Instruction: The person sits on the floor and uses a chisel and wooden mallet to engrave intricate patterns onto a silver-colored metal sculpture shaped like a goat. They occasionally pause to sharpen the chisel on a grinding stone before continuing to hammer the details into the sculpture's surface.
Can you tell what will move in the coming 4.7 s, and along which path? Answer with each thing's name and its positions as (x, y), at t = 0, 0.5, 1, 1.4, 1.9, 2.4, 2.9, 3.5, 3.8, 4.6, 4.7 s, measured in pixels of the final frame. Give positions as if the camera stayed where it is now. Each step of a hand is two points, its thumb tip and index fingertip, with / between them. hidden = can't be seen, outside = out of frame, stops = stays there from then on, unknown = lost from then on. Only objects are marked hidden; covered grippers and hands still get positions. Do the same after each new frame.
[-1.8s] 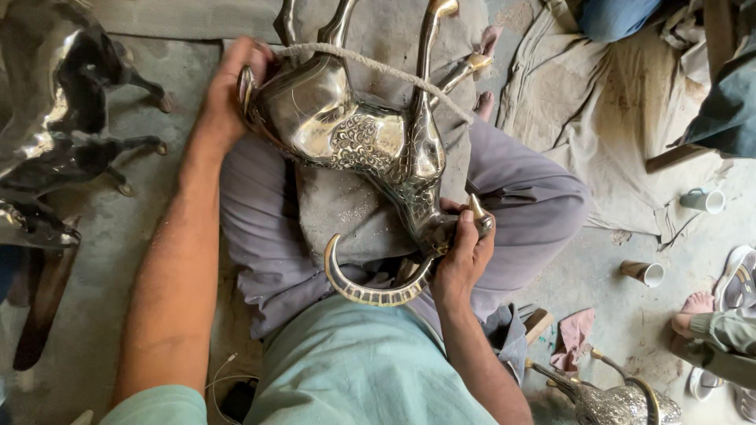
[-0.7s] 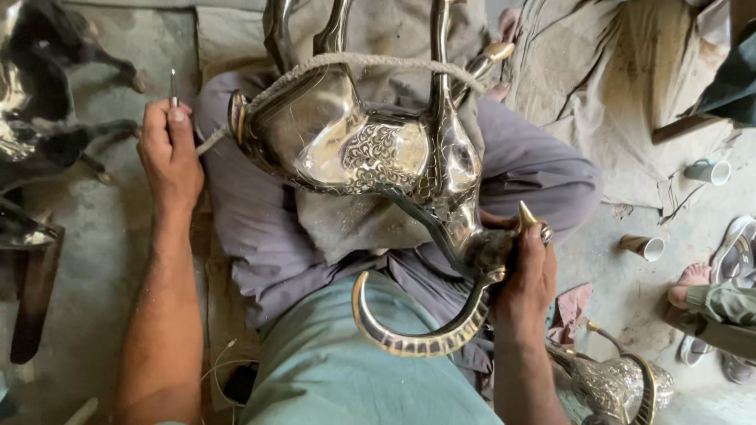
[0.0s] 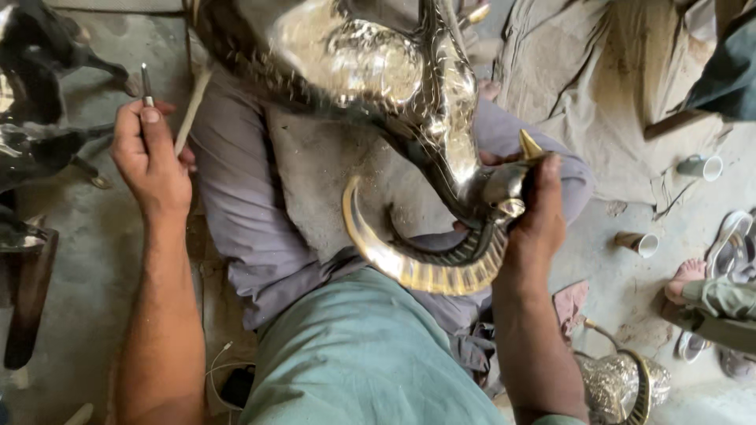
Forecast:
silver metal goat sculpture: (376, 73) (388, 92) (389, 91) (395, 90) (372, 80) stops
grey rope: (201, 89) outside (333, 101) (351, 130) (354, 147) (347, 142) (337, 140) (358, 158) stops
small metal chisel: (148, 92) (151, 131) (156, 181) (209, 212) (223, 214) (240, 215) (190, 208) (232, 143) (252, 121) hidden hidden
flat wooden mallet: hidden hidden hidden hidden hidden hidden hidden (609, 188) (638, 88) (537, 116) (545, 113)
left hand: (152, 112)/(172, 121) outside (167, 186)/(164, 170) (218, 219)/(220, 218) (313, 184)/(307, 163) (252, 213)/(236, 205) (204, 210)/(201, 199) (273, 148)/(221, 115) (291, 123)/(236, 91) (323, 114)/(300, 101) (322, 112)/(299, 96)
right hand: (562, 175)/(513, 165) (558, 196)/(498, 180) (556, 204)/(493, 180) (553, 201)/(497, 177) (471, 221)/(478, 219) (492, 201)/(503, 195) (499, 237)/(517, 234) (572, 216)/(594, 207) (584, 157)/(610, 122) (644, 55)/outside (660, 57)/outside

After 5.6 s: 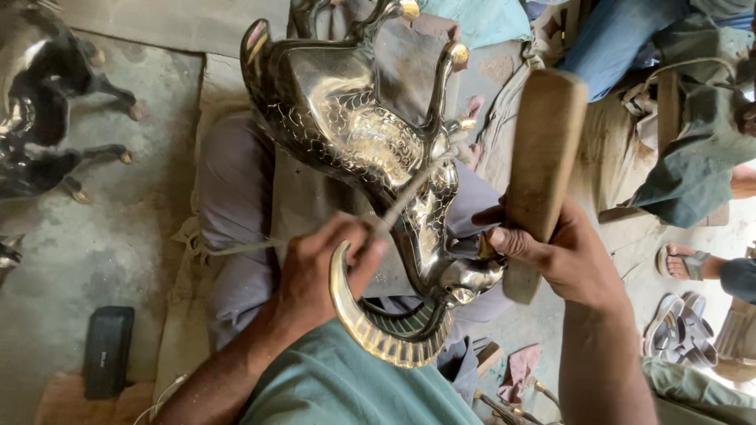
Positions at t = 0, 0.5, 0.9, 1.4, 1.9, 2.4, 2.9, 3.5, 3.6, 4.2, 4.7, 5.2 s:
grey rope: (387, 220) (372, 250) stops
small metal chisel: (373, 234) (340, 166) (415, 130) (412, 136) (411, 133) (409, 130) (415, 131) (411, 138) (416, 133) (386, 148) (389, 139) (391, 138)
flat wooden mallet: (537, 189) (553, 183) (611, 149) (597, 105) (567, 111) (611, 91) (609, 106) (596, 132) (586, 152) (532, 154) (600, 96) (649, 64)
left hand: (379, 247)/(370, 237) (367, 184)/(346, 148) (430, 151)/(423, 108) (422, 157)/(412, 137) (419, 156)/(407, 122) (419, 154)/(407, 126) (423, 158)/(414, 118) (421, 165)/(408, 129) (421, 168)/(409, 130) (401, 167)/(388, 131) stops
right hand: (495, 232)/(497, 200) (519, 236)/(533, 190) (589, 196)/(632, 138) (622, 142)/(639, 54) (610, 131)/(615, 37) (618, 141)/(609, 62) (620, 140)/(614, 75) (620, 164)/(613, 110) (606, 171)/(599, 118) (555, 172)/(529, 128) (590, 115)/(594, 58) (586, 117)/(610, 44)

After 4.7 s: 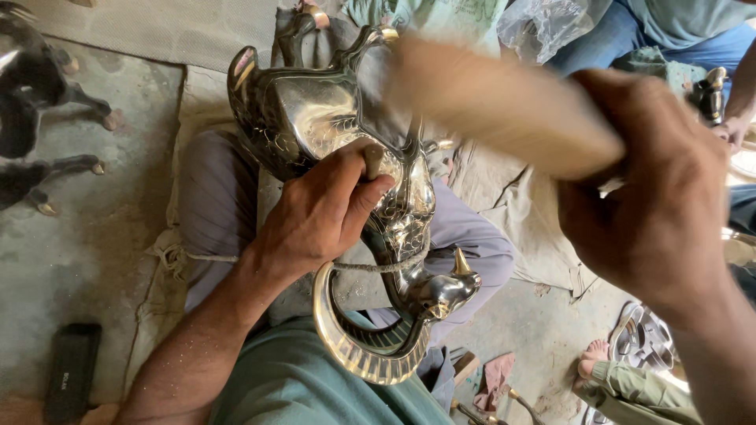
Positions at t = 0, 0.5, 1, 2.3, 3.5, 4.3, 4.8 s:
small metal chisel: (373, 163) (375, 162) hidden (324, 190) hidden hidden hidden
flat wooden mallet: (567, 130) (609, 104) (551, 147) (578, 177) (509, 189) (511, 193) (525, 219)
left hand: (387, 185)/(374, 160) (389, 187)/(376, 158) (391, 191)/(380, 152) (351, 193)/(338, 182) (350, 201)/(341, 189) (355, 205)/(341, 191) (332, 202)/(306, 185)
right hand: (559, 146)/(561, 98) (556, 148)/(575, 85) (570, 151)/(566, 116) (588, 185)/(594, 135) (534, 172)/(525, 152) (537, 179)/(530, 171) (547, 207)/(526, 170)

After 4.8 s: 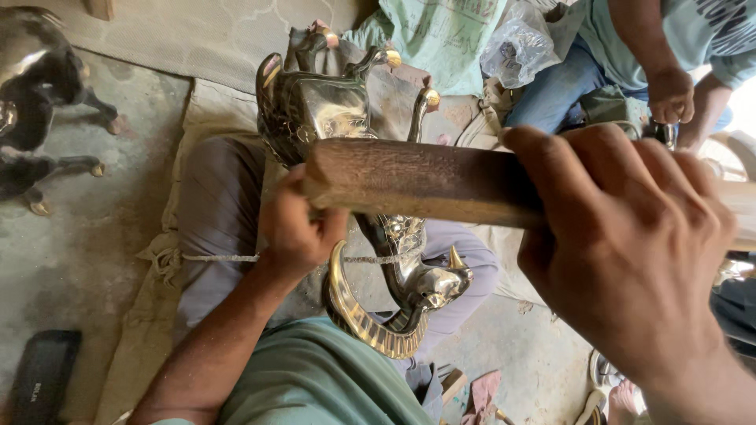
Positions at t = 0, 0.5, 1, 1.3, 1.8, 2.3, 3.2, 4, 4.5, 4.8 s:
flat wooden mallet: (526, 189) (501, 180) (493, 193) (476, 204) (465, 196) (479, 212) (473, 212) (513, 203) (505, 188) (482, 183)
left hand: (348, 191)/(326, 173) (352, 196)/(330, 184) (344, 197)/(330, 191) (339, 202)/(338, 204) (345, 204)/(343, 199) (354, 201)/(340, 189) (356, 201)/(335, 182) (333, 212)/(304, 187) (351, 199)/(328, 184) (355, 202)/(343, 189)
right hand: (543, 180)/(527, 145) (525, 173)/(497, 114) (482, 187)/(454, 123) (486, 183)/(451, 123) (503, 193)/(455, 137) (484, 208)/(444, 148) (487, 180)/(465, 134) (551, 208)/(522, 145) (541, 179)/(515, 133) (505, 158)/(468, 117)

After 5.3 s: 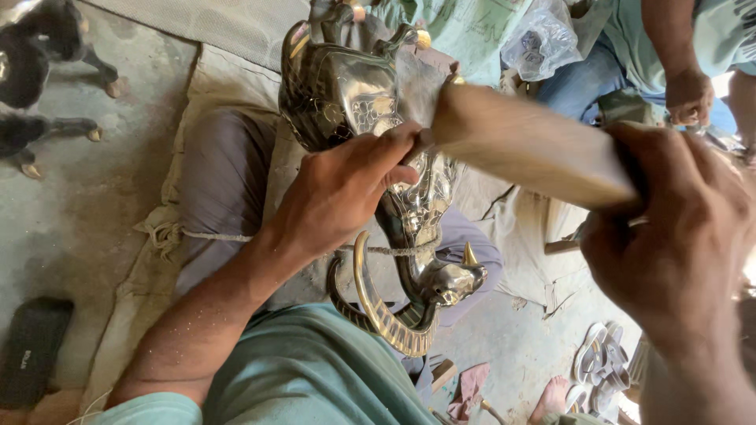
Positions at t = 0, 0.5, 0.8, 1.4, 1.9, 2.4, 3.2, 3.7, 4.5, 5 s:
small metal chisel: (416, 148) (347, 169) hidden hidden hidden (368, 164) (388, 197) (329, 187) hidden hidden
flat wooden mallet: (591, 171) (591, 199) (563, 190) (558, 189) (469, 207) (576, 195) (554, 243) (548, 196) (471, 201) (491, 197)
left hand: (402, 160)/(424, 131) (374, 176)/(352, 159) (361, 189)/(353, 181) (373, 181)/(373, 174) (366, 187)/(354, 169) (388, 181)/(372, 150) (379, 173)/(388, 169) (354, 184)/(334, 164) (352, 182)/(344, 172) (353, 187)/(345, 172)
right hand: (600, 191)/(607, 145) (611, 215)/(625, 181) (586, 180)/(587, 142) (591, 176)/(591, 157) (507, 174)/(503, 160) (610, 204)/(611, 156) (556, 218)/(577, 205) (569, 163)/(583, 144) (479, 166)/(494, 132) (483, 156)/(500, 144)

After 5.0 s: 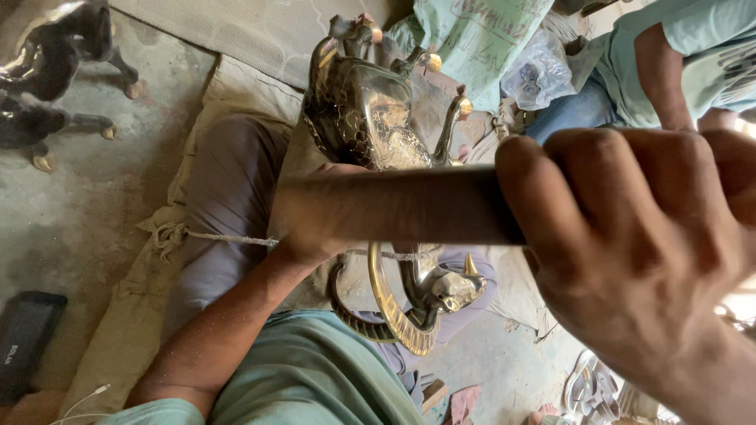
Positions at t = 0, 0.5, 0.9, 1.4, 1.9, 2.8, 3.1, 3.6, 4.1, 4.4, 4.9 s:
flat wooden mallet: (508, 204) (522, 207) (469, 220) (548, 210) (564, 172) (565, 200) (563, 208) (558, 215) (576, 213) (604, 192) (577, 198)
left hand: (364, 194)/(359, 179) (367, 196)/(364, 180) (368, 208)/(362, 185) (374, 208)/(356, 185) (386, 191)/(374, 181) (385, 194)/(376, 183) (388, 194)/(380, 185) (374, 195)/(371, 185) (381, 197)/(373, 184) (396, 192)/(383, 182) (385, 199)/(382, 191)
right hand: (502, 166)/(519, 154) (506, 190)/(543, 177) (484, 180)/(486, 137) (567, 210)/(577, 162) (573, 180)/(581, 139) (581, 195)/(570, 157) (582, 213)/(580, 161) (565, 213)/(570, 172) (587, 213)/(604, 169) (584, 198)/(621, 135) (581, 192)/(599, 174)

